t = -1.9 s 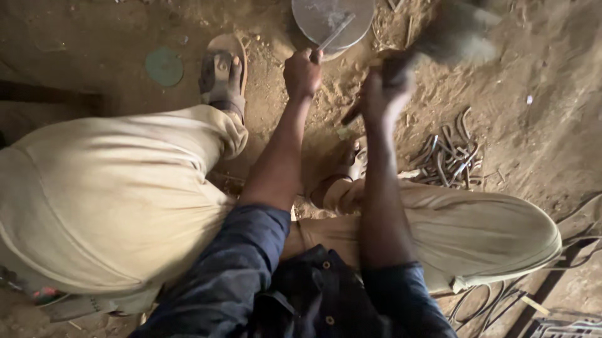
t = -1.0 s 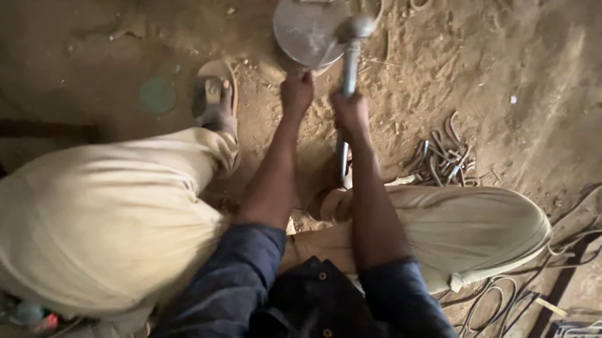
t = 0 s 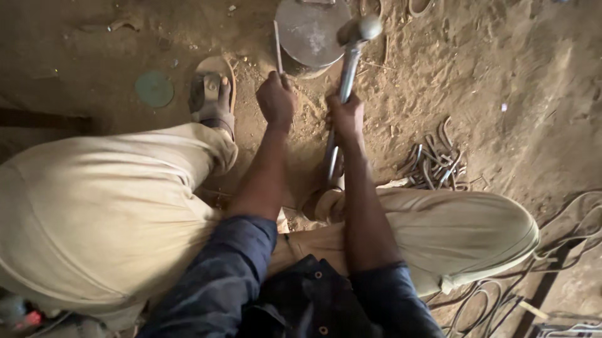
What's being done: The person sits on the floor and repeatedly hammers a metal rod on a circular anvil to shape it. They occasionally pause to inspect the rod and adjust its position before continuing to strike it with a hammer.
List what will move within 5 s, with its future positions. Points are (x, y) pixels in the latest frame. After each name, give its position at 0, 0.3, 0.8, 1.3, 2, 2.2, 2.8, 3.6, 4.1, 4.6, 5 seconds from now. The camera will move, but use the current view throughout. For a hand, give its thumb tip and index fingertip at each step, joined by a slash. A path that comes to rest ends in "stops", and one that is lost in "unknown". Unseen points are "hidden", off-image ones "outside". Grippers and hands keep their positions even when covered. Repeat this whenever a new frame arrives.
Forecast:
steel-handled hammer: (346, 84) (367, 68) (372, 69) (344, 74) (337, 83) (358, 73) (340, 87) (362, 66) (357, 81) (371, 69) (366, 70)
short square metal rod: (278, 54) (308, 62) (312, 62) (312, 61) (309, 66) (314, 66) (316, 70) (315, 66) (315, 68) (316, 67) (311, 66)
left hand: (283, 72)/(291, 78) (302, 81)/(301, 82) (305, 75)/(302, 84) (304, 77)/(303, 83) (303, 79)/(303, 85) (307, 79)/(306, 93) (305, 83)/(303, 89) (307, 78)/(307, 94) (308, 82)/(301, 87) (307, 80)/(307, 96) (304, 78)/(304, 92)
right hand: (330, 96)/(333, 95) (346, 79)/(350, 80) (348, 74)/(356, 68) (332, 82)/(331, 88) (326, 93)/(328, 95) (341, 84)/(343, 83) (331, 100)/(333, 105) (348, 71)/(345, 77) (349, 83)/(342, 94) (361, 71)/(350, 84) (357, 70)/(347, 82)

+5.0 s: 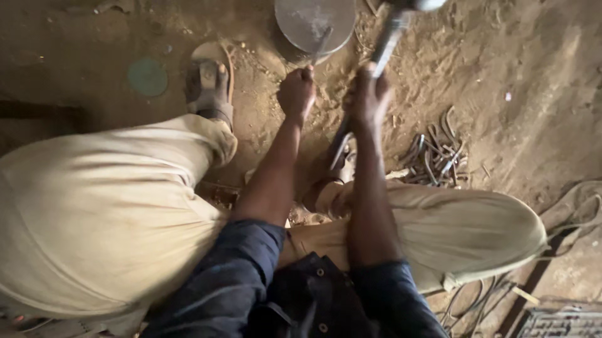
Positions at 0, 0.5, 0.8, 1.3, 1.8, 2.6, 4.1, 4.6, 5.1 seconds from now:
steel-handled hammer: (380, 60) (347, 77) (367, 61) (348, 74) (380, 60) (367, 59) (347, 70) (324, 79) (311, 84)
short square metal rod: (319, 51) (322, 55) (320, 54) (316, 55) (323, 56) (323, 50) (310, 49) outside (525, 36)
left hand: (312, 64)/(310, 79) (313, 67)/(313, 82) (312, 68)/(310, 82) (312, 68)/(310, 81) (316, 73)/(309, 81) (316, 73)/(310, 83) (308, 62)/(314, 65) (361, 39)/(391, 16) (498, 62)/(517, 55)
right hand: (371, 61)/(359, 72) (342, 77)/(334, 92) (358, 64)/(350, 78) (342, 73)/(335, 89) (366, 66)/(358, 77) (356, 57)/(348, 71) (340, 84)/(350, 75) (318, 91)/(327, 81) (302, 97)/(310, 86)

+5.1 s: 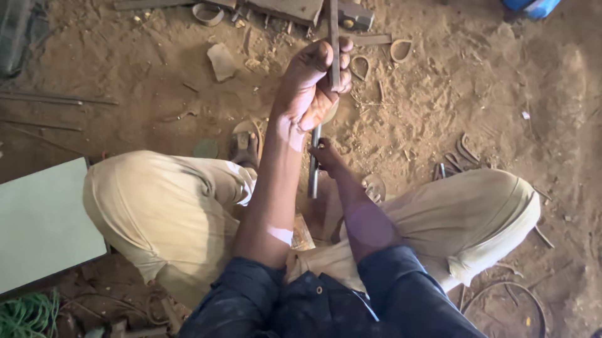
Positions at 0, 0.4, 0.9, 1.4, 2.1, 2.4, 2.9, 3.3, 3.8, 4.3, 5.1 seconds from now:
short square metal rod: (334, 34) (337, 40) (335, 43) (347, 28) (356, 33) (357, 34) (359, 36) (358, 38) (343, 51) (325, 61) (332, 71)
left hand: (325, 48)/(345, 44) (326, 47)/(346, 39) (329, 63)/(352, 49) (342, 73)/(362, 56) (350, 79)/(361, 61) (354, 81)/(361, 56) (358, 80)/(360, 59) (362, 82)/(358, 65) (351, 71)/(348, 65) (313, 49)/(327, 55) (324, 60)/(330, 58)

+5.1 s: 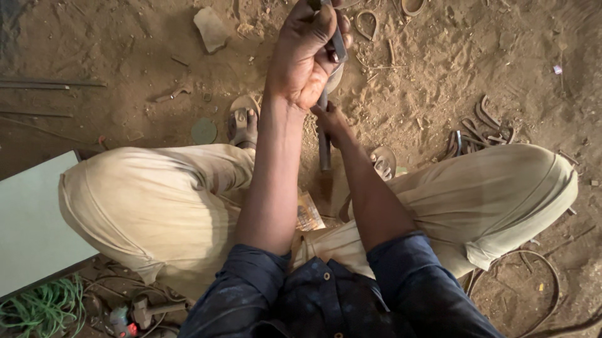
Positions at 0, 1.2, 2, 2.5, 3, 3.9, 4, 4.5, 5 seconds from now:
steel-handled hammer: (323, 105) (323, 96) (323, 106) (322, 95) (322, 96) (324, 98) (323, 98) (324, 103) (337, 85)
short square metal rod: (333, 28) (346, 18) outside (332, 10) (322, 6) (329, 7) (335, 13) (345, 19) (316, 3)
left hand: (322, 16)/(329, 11) (343, 23)/(354, 22) (366, 35)/(381, 10) (330, 11)/outside (331, 12)/(334, 2) (341, 7)/outside (343, 8)/outside (340, 10)/outside (325, 5)/(325, 3)

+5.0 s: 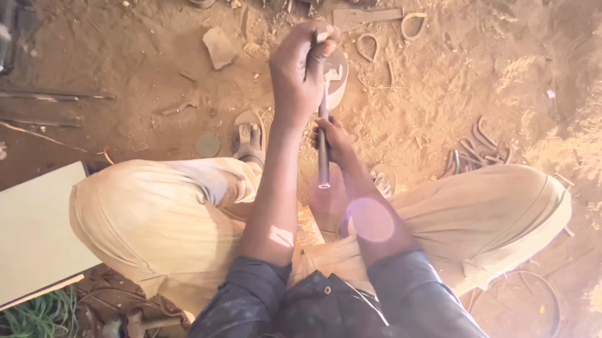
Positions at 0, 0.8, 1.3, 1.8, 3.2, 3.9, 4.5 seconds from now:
steel-handled hammer: (339, 107) (392, 46) (347, 93) (353, 87) (378, 66) (372, 86) (365, 118)
short square metal rod: (324, 36) (316, 81) (322, 81) (322, 79) (327, 80) (317, 86) (322, 104)
left hand: (332, 38)/(332, 36) (322, 76)/(323, 73) (325, 83)/(327, 81) (325, 84)/(325, 80) (328, 86)/(328, 82) (322, 87)/(321, 86) (324, 102)/(326, 99)
right hand: (318, 119)/(318, 119) (361, 68)/(373, 42) (335, 103)/(341, 94) (351, 88)/(356, 109) (368, 84)/(366, 95) (368, 93)/(369, 104) (355, 114)/(355, 121)

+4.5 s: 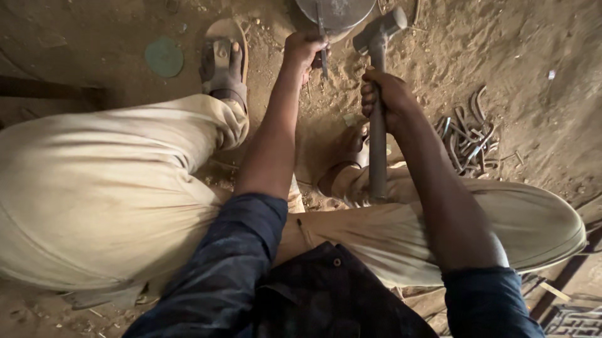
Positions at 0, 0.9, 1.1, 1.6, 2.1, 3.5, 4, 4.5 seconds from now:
steel-handled hammer: (378, 79) (382, 43) (441, 27) (370, 32) (369, 44) (379, 40) (407, 20) (360, 45)
short square metal rod: (322, 39) (327, 39) (321, 32) (321, 25) (323, 34) (319, 27) (320, 28) (321, 39)
left hand: (326, 38)/(328, 35) (324, 40)/(331, 52) (322, 40)/(330, 52) (323, 42)/(328, 54) (323, 42)/(327, 46) (320, 35)/(322, 42) (319, 34)/(327, 48) (322, 35)/(327, 50)
right hand: (369, 70)/(365, 78) (366, 44)/(369, 47) outside (358, 40)/(362, 48) (355, 46)/(359, 49) (364, 54)/(369, 60) (391, 21)/(394, 18) (347, 50)/(350, 51)

